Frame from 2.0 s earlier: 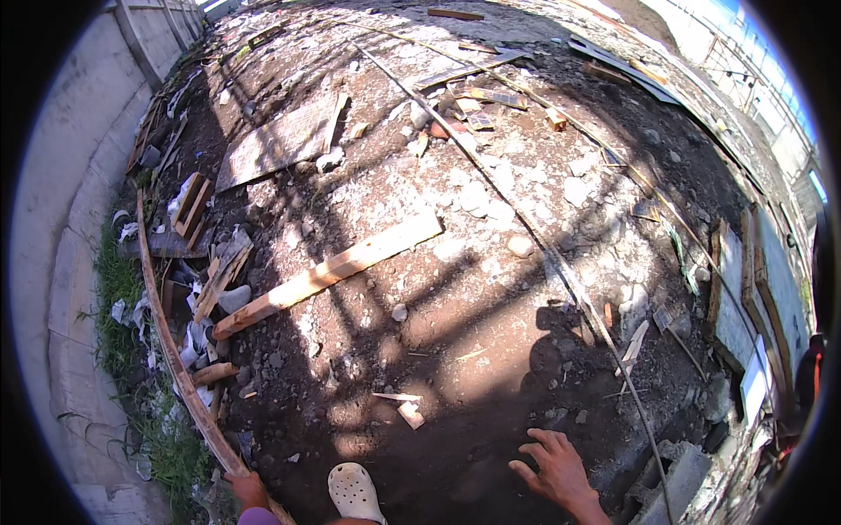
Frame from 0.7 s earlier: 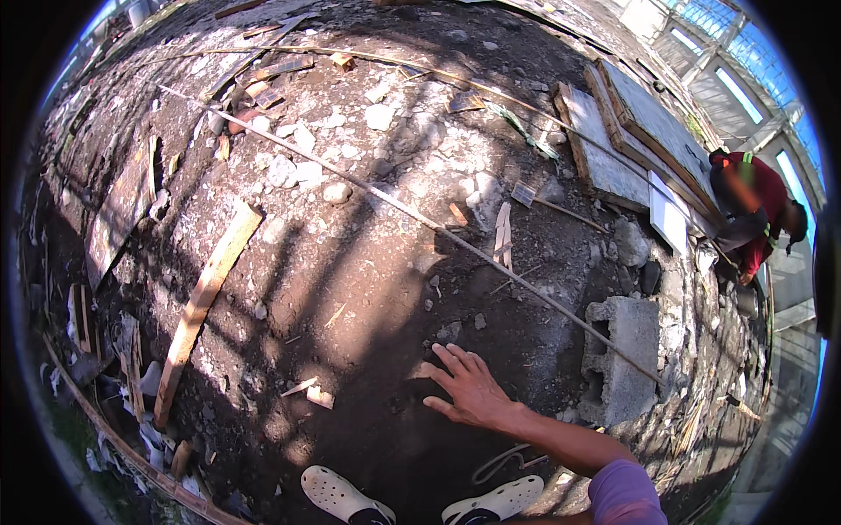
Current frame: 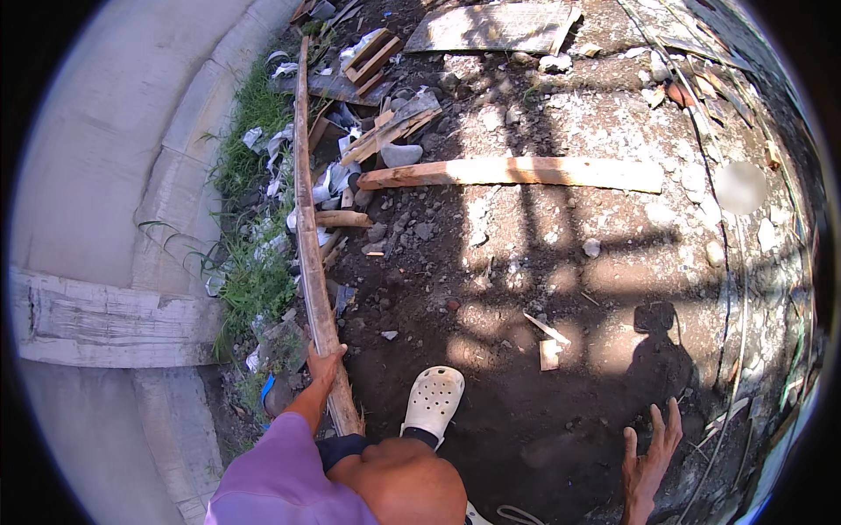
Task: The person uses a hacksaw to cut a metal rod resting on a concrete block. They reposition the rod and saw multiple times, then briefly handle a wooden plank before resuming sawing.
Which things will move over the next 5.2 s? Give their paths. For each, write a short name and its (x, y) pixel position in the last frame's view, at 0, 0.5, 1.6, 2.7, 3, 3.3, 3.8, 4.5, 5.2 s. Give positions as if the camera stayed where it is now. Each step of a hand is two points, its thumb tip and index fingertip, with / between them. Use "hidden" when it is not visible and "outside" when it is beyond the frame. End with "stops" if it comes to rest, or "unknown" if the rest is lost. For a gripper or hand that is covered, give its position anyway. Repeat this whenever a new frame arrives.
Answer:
short light wooden plank: (515, 171) (515, 171) (594, 296) outside outside (406, 519) outside outside outside
left hand: (345, 351)/(313, 339) (350, 360)/(315, 345) (345, 357)/(312, 344) (463, 353)/(485, 331) (563, 352)/(591, 337) (641, 371)/(663, 358) (646, 360)/(664, 348) (516, 242)/(540, 242) (378, 362)/(404, 347)
right hand: (633, 433)/(656, 411) (582, 244)/(593, 209) (618, 520)/(657, 515) outside outside/(292, 514) (319, 466)/(310, 466) outside outside (412, 519)/outside

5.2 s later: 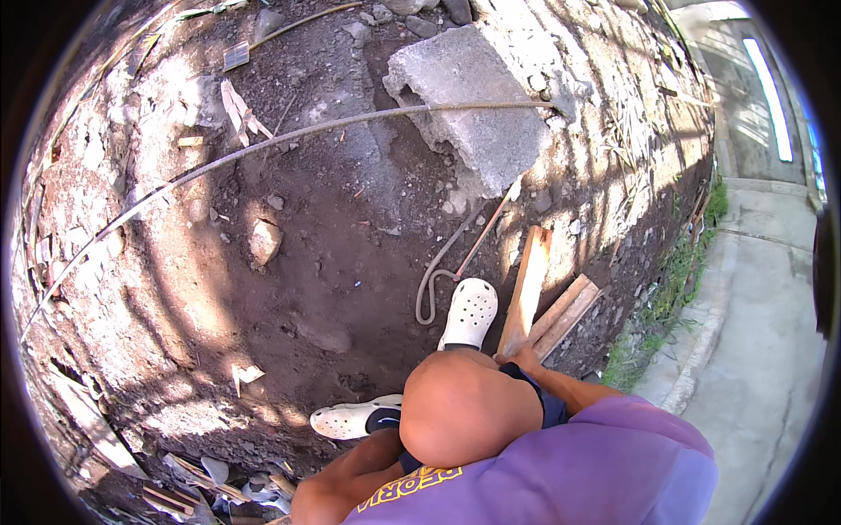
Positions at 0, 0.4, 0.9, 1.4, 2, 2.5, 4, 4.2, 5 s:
short light wooden plank: (520, 312) (527, 295) (525, 290) (523, 295) hidden hidden (588, 283) stops
long metal rebar rod: (230, 159) (230, 159) (230, 159) (230, 159) (230, 159) (230, 159) (270, 182) (278, 194) (255, 141)
gray hollow concrete block: (469, 108) (469, 108) (469, 108) (469, 108) (469, 108) hidden (450, 110) stops
left hand: (340, 469)/(319, 456) (375, 439)/(351, 428) (374, 433)/(349, 423) (225, 510)/(197, 517) (447, 453)/(424, 432) (708, 353)/(707, 317) (290, 183)/(244, 211) (274, 202)/(229, 228) (210, 171)/(172, 209)
right hand: (495, 360)/(520, 359) (516, 307)/(534, 300) (504, 316)/(521, 316) (496, 314)/(521, 300) (490, 299)/(505, 276) (497, 302)/(509, 288) (497, 152)/(511, 121) (498, 137)/(503, 102) (472, 140)/(430, 163)

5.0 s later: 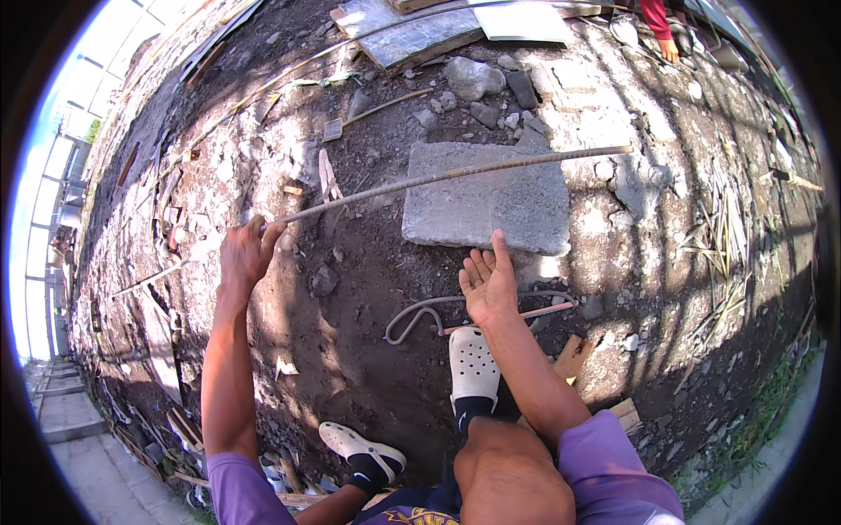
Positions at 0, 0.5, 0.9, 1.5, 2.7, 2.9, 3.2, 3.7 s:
long metal rebar rod: (328, 206) (335, 190) (326, 214) (349, 228) (367, 251) (362, 237) (344, 238) (340, 236)
gray hollow concrete block: (486, 197) (485, 195) (516, 189) (516, 185) (529, 187) (545, 198) stops
left hand: (282, 223)/(258, 238) (262, 216)/(246, 233) (273, 234)/(251, 250) (327, 241)/(301, 249) (331, 259)/(306, 263) (326, 248)/(301, 253) (330, 246)/(310, 245) (352, 269)/(331, 249)
right hand: (498, 234)/(476, 250) (437, 221)/(448, 218) (510, 232)/(512, 219) (566, 260)/(552, 243) (569, 155)/(602, 144) (600, 180)/(623, 172) (582, 272)/(582, 275) (433, 348)/(440, 346)

